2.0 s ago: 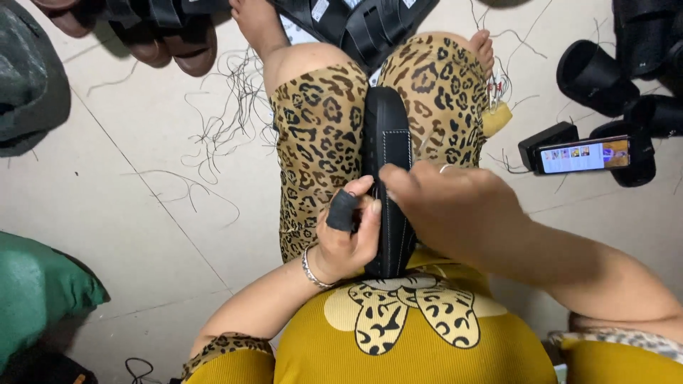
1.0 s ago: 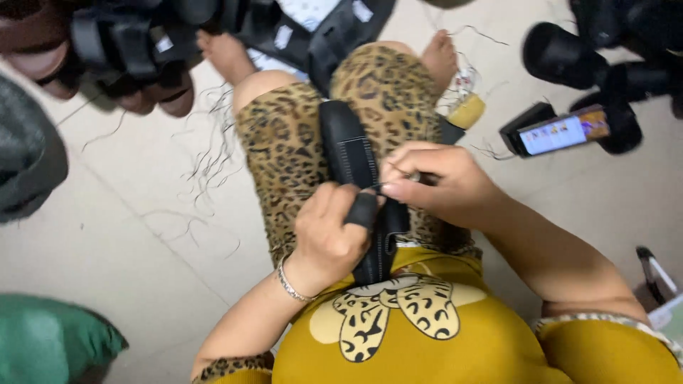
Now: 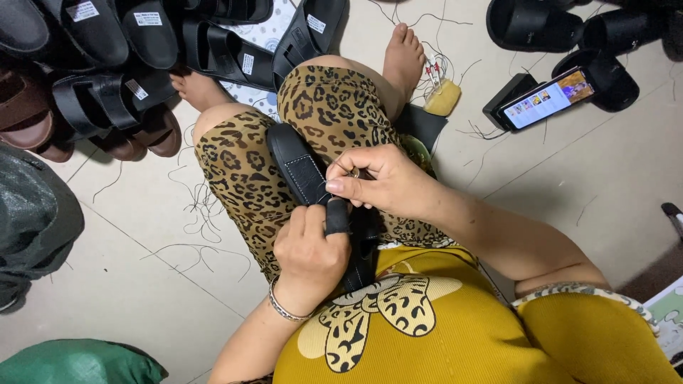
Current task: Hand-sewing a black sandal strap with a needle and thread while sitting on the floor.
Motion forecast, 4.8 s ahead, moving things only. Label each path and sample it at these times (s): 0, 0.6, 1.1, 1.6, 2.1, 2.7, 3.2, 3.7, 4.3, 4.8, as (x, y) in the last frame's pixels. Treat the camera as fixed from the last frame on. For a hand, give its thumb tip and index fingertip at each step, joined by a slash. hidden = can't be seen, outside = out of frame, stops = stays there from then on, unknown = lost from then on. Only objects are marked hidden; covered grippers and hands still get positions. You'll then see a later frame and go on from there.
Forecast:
black sandal with white stitching: (320, 201) (324, 202) (326, 200) (326, 200) (326, 200) (326, 200) (324, 183) (329, 187) (328, 188) (345, 178)
sewing awl with hooked needle: (356, 173) (360, 178) (336, 232) (502, 33) (481, 51) (453, 74) (369, 163) (333, 176) (339, 177) (403, 159)
sewing thread: (324, 194) (327, 201) (292, 245) (332, 199) (341, 192) (327, 168) (313, 186) (313, 186) (323, 185) (348, 174)
left hand: (324, 213)/(332, 219) (354, 224)/(345, 229) (225, 373)/(250, 344) (291, 248)/(272, 283) (248, 177)/(243, 149) (144, 136)/(121, 118) (333, 213)/(294, 137) (344, 200)/(299, 137) (324, 198)/(319, 181) (364, 210)/(354, 207)
right hand: (332, 185)/(334, 189) (337, 191)/(336, 196) (322, 233)/(304, 231) (481, 31)/(486, 7) (388, 205)/(377, 201) (445, 79)/(432, 36) (387, 181)/(343, 172) (332, 174)/(351, 172) (347, 177)/(327, 158) (375, 180)/(381, 181)

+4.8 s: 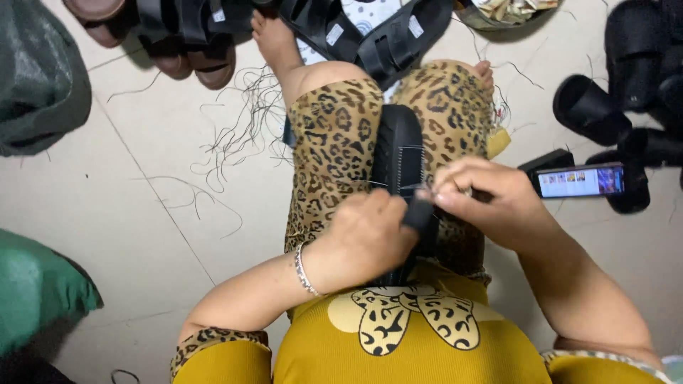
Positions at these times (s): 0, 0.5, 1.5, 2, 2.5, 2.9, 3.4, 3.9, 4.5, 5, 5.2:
black sandal with white stitching: (400, 190) (386, 196) (395, 188) (395, 188) (395, 188) (395, 186) (398, 189) (396, 189) (398, 196) (409, 204) (409, 214)
sewing awl with hooked needle: (470, 193) (444, 170) (507, 168) (488, 168) (468, 169) (447, 173) (447, 173) (445, 177) (418, 182) (404, 187) (397, 197)
sewing thread: (406, 188) (397, 187) (411, 187) (387, 165) (387, 183) (387, 183) (387, 183) (387, 183) (387, 183) (367, 186) (362, 192)
left hand: (407, 227)/(400, 221) (398, 208)/(393, 217) (362, 210)/(383, 206) (272, 21)/(308, 24) (371, 181)/(360, 123) (387, 207)/(383, 124) (389, 208)/(389, 129) (391, 208)/(388, 130) (395, 205)/(392, 135) (349, 212)/(348, 203) (337, 202)/(341, 196)
right hand: (433, 203)/(437, 206) (425, 168)/(406, 176) (473, 162)/(480, 133) (452, 154)/(452, 195) (451, 192)/(429, 161) (453, 193)/(416, 170) (453, 196)/(419, 177) (454, 196)/(420, 176) (435, 192)/(427, 174) (412, 192)/(411, 170) (406, 198)/(411, 178)

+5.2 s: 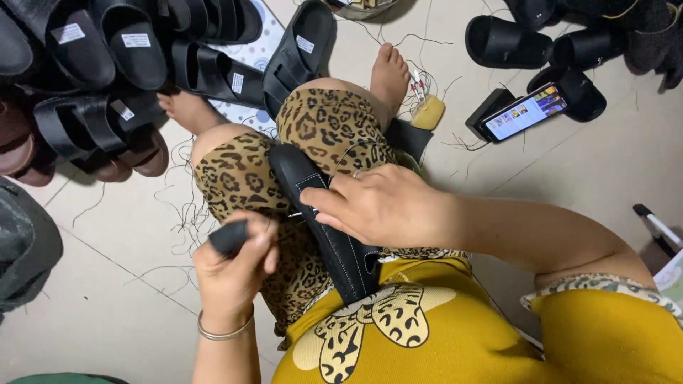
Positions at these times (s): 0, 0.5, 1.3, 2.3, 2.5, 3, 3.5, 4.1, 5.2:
black sandal with white stitching: (327, 224) (323, 223) (315, 219) (314, 219) (316, 217) (320, 211) (320, 211) (320, 211) (318, 201)
sewing awl with hooked needle: (309, 213) (327, 203) (356, 185) (351, 187) (352, 191) (337, 220) (513, 32) hidden (357, 167)
sewing thread: (284, 219) (319, 208) (313, 207) (312, 211) (314, 213) (287, 247) (324, 202) (271, 186) (302, 191)
left hand: (264, 237)/(263, 231) (282, 229)/(265, 208) (317, 219)/(317, 221) (326, 231)/(322, 242) (329, 229)/(324, 237) (271, 315)/(274, 314) (295, 252)/(269, 282) (132, 83)/(166, 68) (319, 207)/(280, 139)
right hand: (320, 210)/(314, 192) (375, 197)/(334, 178) (326, 199)/(337, 209) (322, 206)/(332, 212) (325, 212)/(333, 215) (319, 231)/(294, 227) (495, 31)/(496, 0) (359, 206)/(368, 236) (371, 174)/(325, 162)

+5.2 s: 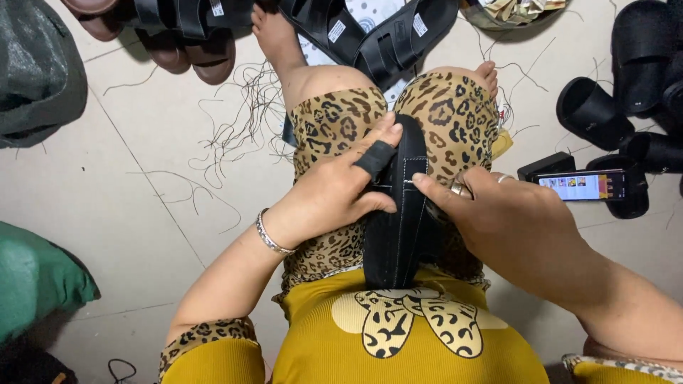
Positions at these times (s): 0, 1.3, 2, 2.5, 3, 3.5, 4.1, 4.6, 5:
black sandal with white stitching: (397, 203) (402, 205) (402, 205) (402, 205) (402, 205) (402, 205) (403, 201) (407, 206) (411, 205)
sewing awl with hooked needle: (457, 190) (506, 198) (435, 214) (666, 142) (578, 157) (494, 172) (440, 175) (444, 180) (562, 182)
sewing thread: (386, 186) (419, 190) (367, 190) (411, 197) (402, 166) (391, 174) (391, 174) (398, 178) (440, 179)
left hand: (391, 207)/(396, 125) (373, 214)/(369, 220) (377, 269)/(376, 271) (364, 247)/(371, 250) outside (381, 158)/(372, 112) (398, 203)/(404, 122) (365, 218)/(365, 217) (370, 171)/(368, 146)
right hand: (464, 202)/(427, 170) (485, 219)/(470, 187) (408, 220)/(391, 205) (633, 127)/(647, 103) (503, 202)/(503, 237) (468, 201)/(448, 163) (451, 194)/(436, 162) (438, 185)/(435, 154) (556, 202)/(533, 150)

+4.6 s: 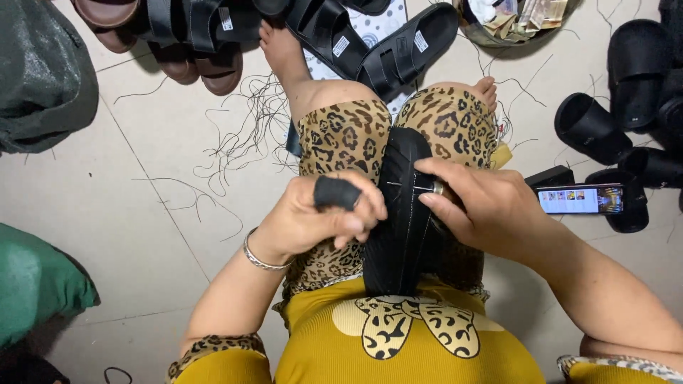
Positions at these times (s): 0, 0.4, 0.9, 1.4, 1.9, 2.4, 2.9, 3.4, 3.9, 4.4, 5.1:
sewing awl with hooked needle: (438, 189) (552, 193) (620, 156) outside (475, 219) (466, 202) (457, 186) (459, 187) (436, 181) (470, 191) (442, 217)
sewing thread: (392, 185) (434, 188) (418, 187) (414, 185) (421, 191) (386, 199) (391, 181) (391, 181) (390, 184) (428, 186) (415, 194)
left hand: (359, 223)/(359, 222) (365, 178)/(364, 153) (348, 175)/(349, 148) (225, 135)/(224, 111) (405, 228)/(406, 173) (368, 223)/(364, 238) (401, 207)/(398, 124) (400, 209)/(406, 134) (371, 181)/(371, 171) (395, 190)/(400, 167) (363, 197)/(362, 177)
right hand: (431, 194)/(429, 163) (546, 213)/(524, 162) (466, 220)/(471, 222) (682, 100)/(679, 100) (452, 215)/(438, 209) (486, 144)/(473, 186) (459, 210)/(430, 183) (465, 207)/(430, 173) (430, 192)/(430, 158) (483, 206)/(450, 175) (450, 202)/(464, 215)

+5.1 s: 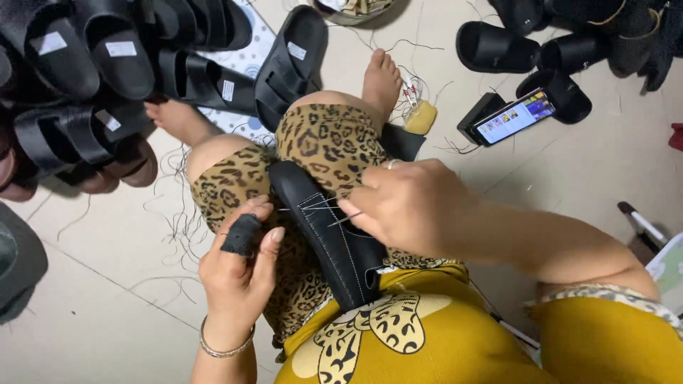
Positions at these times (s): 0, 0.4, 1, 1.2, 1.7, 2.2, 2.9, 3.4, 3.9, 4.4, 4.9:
black sandal with white stitching: (327, 235) (327, 235) (327, 235) (327, 235) (327, 235) (319, 227) (318, 235) (319, 235) (307, 245) (306, 243) (311, 238)
sewing awl with hooked needle: (350, 218) (329, 219) (389, 179) (389, 196) (378, 180) (367, 163) (359, 167) (369, 163) (343, 180) (330, 186) (398, 161)
sewing thread: (318, 207) (303, 207) (330, 188) (329, 195) (310, 213) (304, 209) (304, 209) (304, 209) (304, 209) (304, 200) (328, 192)
left hand: (278, 231)/(265, 214) (271, 229)/(259, 217) (318, 231)/(304, 260) (319, 248)/(299, 187) (307, 241)/(311, 263) (319, 227)/(295, 161) (325, 228)/(302, 163) (332, 211)/(305, 159) (327, 216)/(292, 174) (304, 211)/(303, 219) (273, 198)/(262, 177)
right hand: (351, 199)/(368, 206) (337, 193)/(335, 195) (358, 185)/(333, 151) (366, 198)/(363, 208) (381, 122)/(396, 160) (385, 184)/(341, 179) (383, 181)/(338, 186) (391, 163)/(344, 159) (348, 182)/(335, 165) (339, 189)/(324, 174) (383, 186)/(371, 183)

